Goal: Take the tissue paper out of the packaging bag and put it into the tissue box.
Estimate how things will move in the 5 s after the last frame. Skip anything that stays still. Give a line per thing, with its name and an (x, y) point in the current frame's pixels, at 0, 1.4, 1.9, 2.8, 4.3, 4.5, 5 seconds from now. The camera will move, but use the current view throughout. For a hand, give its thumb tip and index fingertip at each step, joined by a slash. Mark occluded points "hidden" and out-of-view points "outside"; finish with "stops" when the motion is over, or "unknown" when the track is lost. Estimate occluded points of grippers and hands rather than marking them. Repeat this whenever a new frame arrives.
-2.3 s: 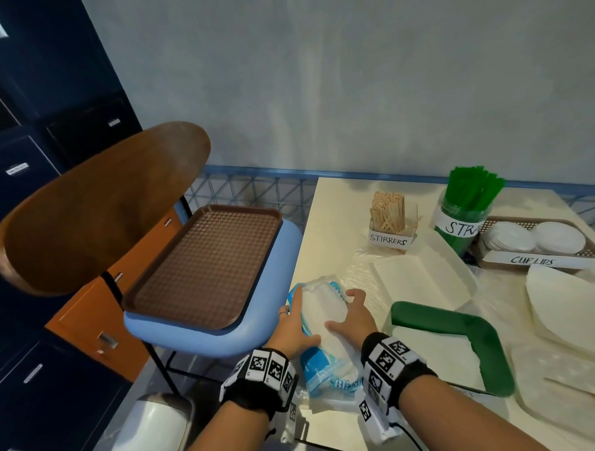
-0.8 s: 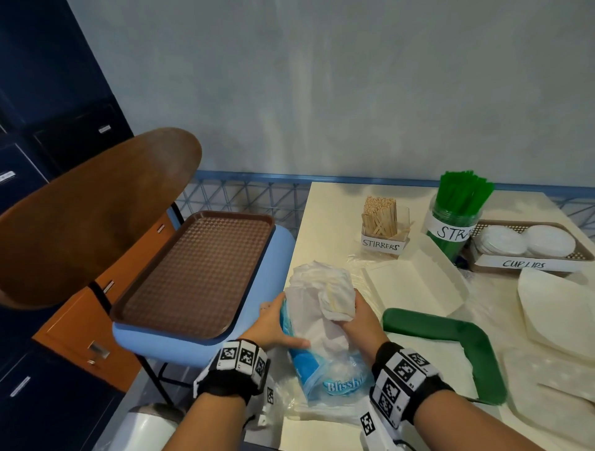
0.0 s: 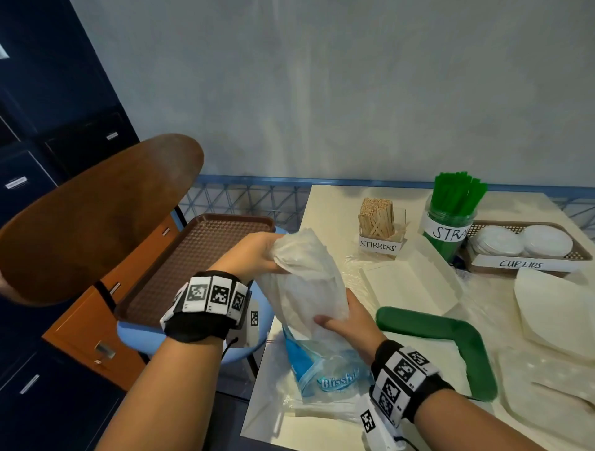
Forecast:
blue and clear tissue packaging bag: (324, 361) (322, 327) (322, 327) (322, 327) (317, 341) stops
first stack of white tissues: (305, 277) (434, 355) (429, 355) (429, 351) (432, 355) stops
second stack of white tissues: hidden (324, 326) (324, 326) (324, 326) (315, 323) (315, 321) (320, 309)
left hand: (295, 268)/(296, 257) (403, 331)/(396, 329) (386, 378)/(388, 348) (393, 340)/(397, 331) (304, 342)/(301, 294) (308, 344)/(301, 291) (309, 337)/(309, 280)
right hand: (312, 316)/(325, 290) (460, 335)/(461, 325) (457, 349)/(451, 332) (467, 363)/(449, 342) (319, 332)/(347, 304) (314, 327)/(339, 311) (306, 320)/(325, 304)

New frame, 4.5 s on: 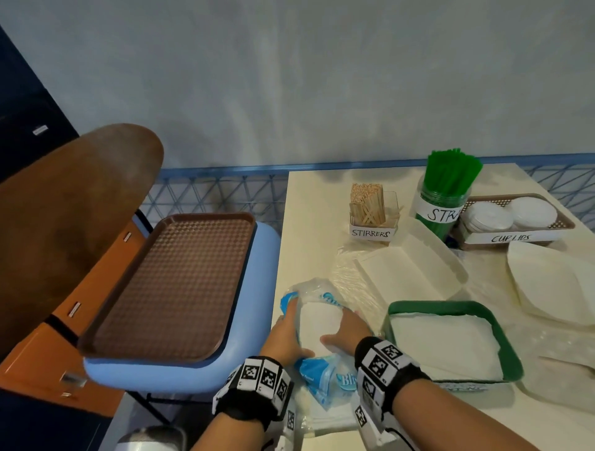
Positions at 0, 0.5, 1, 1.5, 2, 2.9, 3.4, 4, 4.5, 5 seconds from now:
blue and clear tissue packaging bag: (321, 349) (326, 348) (333, 343) (334, 355) (341, 356) (340, 326) stops
second stack of white tissues: (318, 325) (324, 313) (322, 305) (333, 292) (351, 276) (449, 306) (454, 338) (438, 344) (437, 341) (442, 335)
left hand: (315, 352)/(299, 294) (316, 346)/(308, 282) (296, 267)/(313, 273) (295, 259)/(303, 268) (348, 295)/(349, 261) (432, 308)/(392, 282) (423, 318)/(412, 295) (410, 343)/(417, 312) (414, 322)/(415, 313) (415, 307)/(416, 306)
right hand: (318, 332)/(341, 309) (310, 327)/(327, 304) (319, 328)/(325, 306) (335, 315)/(340, 296) (340, 301)/(347, 281) (477, 315)/(477, 298) (474, 318)/(472, 290) (465, 367)/(450, 320) (446, 352)/(432, 313) (448, 314)/(455, 312)

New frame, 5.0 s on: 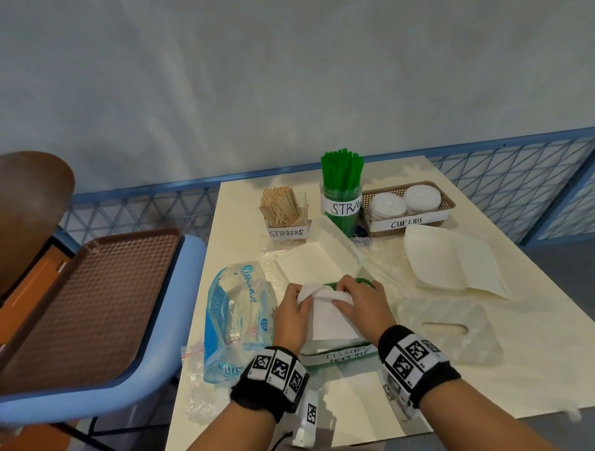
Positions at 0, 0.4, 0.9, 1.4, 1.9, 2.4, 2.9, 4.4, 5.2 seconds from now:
second stack of white tissues: (330, 316) (351, 314) (355, 316) (341, 327) (330, 342) (334, 325) (338, 309) (338, 309) (332, 264)
green tissue box: (338, 329) (338, 329) (338, 329) (338, 329) (338, 329) (338, 329) (338, 329) (338, 329) (338, 281)
translucent slotted tissue box lid: (447, 329) (446, 327) (439, 326) (354, 276) (344, 295) (338, 305) (339, 307) (334, 317) (334, 268)
left hand: (308, 294)/(309, 294) (307, 293)/(308, 293) (315, 290)/(308, 288) (316, 303)/(318, 294) (318, 316)/(322, 302) (308, 295)/(294, 278) (302, 300)/(292, 285) (316, 331)/(313, 311) (303, 265)/(284, 275)
right hand: (333, 297)/(338, 294) (410, 321)/(423, 313) (418, 319)/(424, 327) (357, 278)/(346, 273) (329, 300)/(323, 303) (323, 303)/(320, 302) (365, 285)/(373, 263) (354, 306)/(353, 275) (379, 239)/(361, 257)

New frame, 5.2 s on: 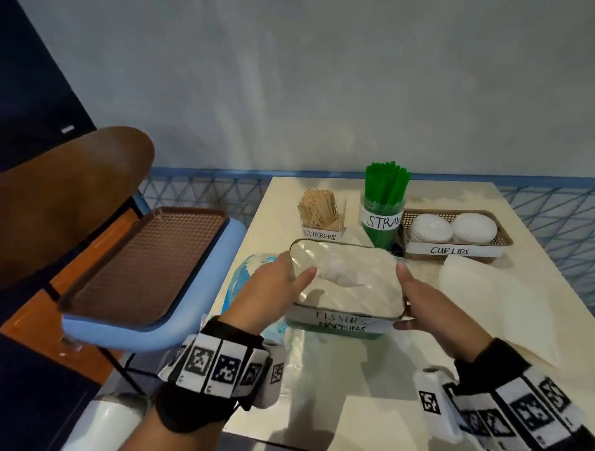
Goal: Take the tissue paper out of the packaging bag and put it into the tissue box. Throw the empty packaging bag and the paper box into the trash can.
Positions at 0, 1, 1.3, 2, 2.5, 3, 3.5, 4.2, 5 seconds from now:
second stack of white tissues: (340, 272) (257, 192) (263, 195) (271, 199) (278, 196) stops
green tissue box: (345, 290) (261, 202) (266, 206) (273, 209) (280, 205) stops
translucent slotted tissue box lid: (346, 276) (263, 197) (267, 200) (274, 203) (282, 200) stops
clear container of wooden stirrers: (322, 216) (322, 216) (322, 216) (320, 211) (325, 200) (323, 192) (328, 197) stops
jar of green straws: (383, 205) (383, 205) (383, 205) (383, 205) (383, 205) (383, 205) (383, 205) (383, 205) (382, 189)
brown basket of cup lids: (454, 234) (454, 234) (454, 234) (454, 234) (454, 234) (454, 234) (454, 234) (455, 226) (447, 213)
left hand: (314, 266)/(297, 272) (246, 209)/(243, 195) (252, 212)/(245, 202) (261, 212)/(252, 208) (269, 209)/(260, 203) (279, 173)/(275, 171) (344, 214)/(345, 206) (338, 204)/(338, 197) (381, 194)/(377, 186)
right hand: (397, 258)/(376, 273) (278, 183)/(293, 194) (273, 192)/(284, 194) (326, 220)/(326, 221) (337, 209)/(334, 211) (340, 201)/(338, 204) (411, 242)/(406, 239) (407, 231)/(406, 232) (407, 219)/(404, 220)

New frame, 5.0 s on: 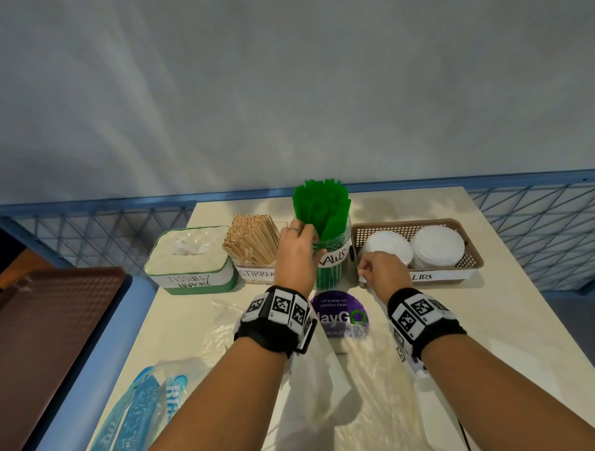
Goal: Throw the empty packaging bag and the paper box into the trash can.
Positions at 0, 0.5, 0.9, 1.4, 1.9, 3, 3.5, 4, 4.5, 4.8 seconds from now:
blue and clear tissue packaging bag: (144, 407) (144, 407) (144, 407) (144, 407) (167, 450) outside outside outside outside outside
clear plastic wrapper: (223, 330) (223, 330) (223, 330) (223, 330) (223, 330) (223, 330) (223, 330) (223, 330) (206, 380) (203, 360)
open white paper box: (311, 386) (311, 386) (311, 386) (311, 386) (311, 386) (311, 386) (311, 386) (311, 386) (311, 386) (296, 362)
left hand: (323, 247)/(316, 235) (320, 243)/(315, 232) (322, 246)/(313, 218) (247, 321)/(217, 291) outside/(131, 433) outside outside outside outside outside
right hand: (363, 270)/(361, 271) (361, 256)/(360, 255) (361, 255)/(360, 249) (275, 371)/(274, 354) outside/(176, 439) outside outside/(191, 432) outside (215, 436)/(213, 419) (212, 402)/(198, 413)

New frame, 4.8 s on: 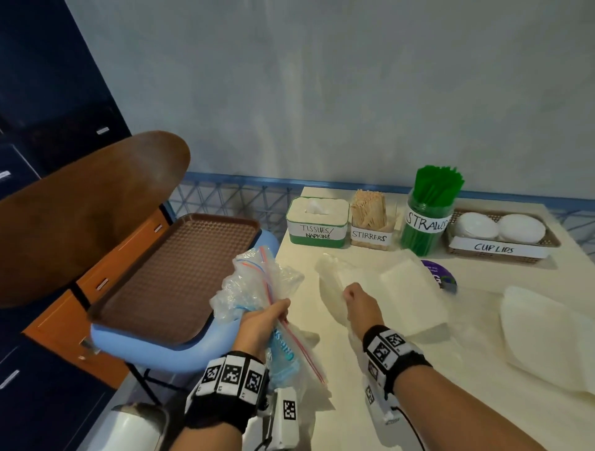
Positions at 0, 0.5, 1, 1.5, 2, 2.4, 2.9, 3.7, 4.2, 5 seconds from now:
blue and clear tissue packaging bag: (277, 346) (316, 314) (285, 325) (267, 347) (311, 310) (359, 311) (383, 304) (398, 309) (422, 329) (379, 301)
clear zip bag with pink seal: (258, 293) (307, 257) (274, 270) (246, 285) (288, 247) (359, 244) (389, 241) (444, 244) (496, 267) (404, 236)
clear plastic wrapper: (339, 276) (371, 257) (314, 282) (307, 299) (357, 251) (377, 237) (401, 237) (447, 243) (485, 258) (402, 233)
second clear plastic wrapper: (474, 330) (474, 330) (474, 330) (474, 330) (456, 330) (442, 330) (425, 329) (463, 364) (471, 294) (405, 269)
open white paper box: (404, 293) (387, 293) (367, 300) (367, 300) (361, 286) hidden hidden (458, 321) stops
left hand: (290, 301)/(287, 311) (338, 267)/(336, 276) (306, 289)/(301, 293) (280, 303)/(272, 305) (331, 260)/(320, 254) (407, 286)/(400, 270) (419, 253)/(395, 254) (462, 272)/(442, 272) (532, 327)/(490, 293) (423, 253)/(397, 237)
right hand: (352, 298)/(345, 300) (404, 231)/(399, 233) (335, 354)/(326, 329) (334, 325)/(333, 324) (394, 243)/(399, 246) (395, 248)/(379, 236) (431, 309)/(426, 300) (535, 384)/(537, 391) (525, 292)/(529, 282) (485, 374)/(485, 338)

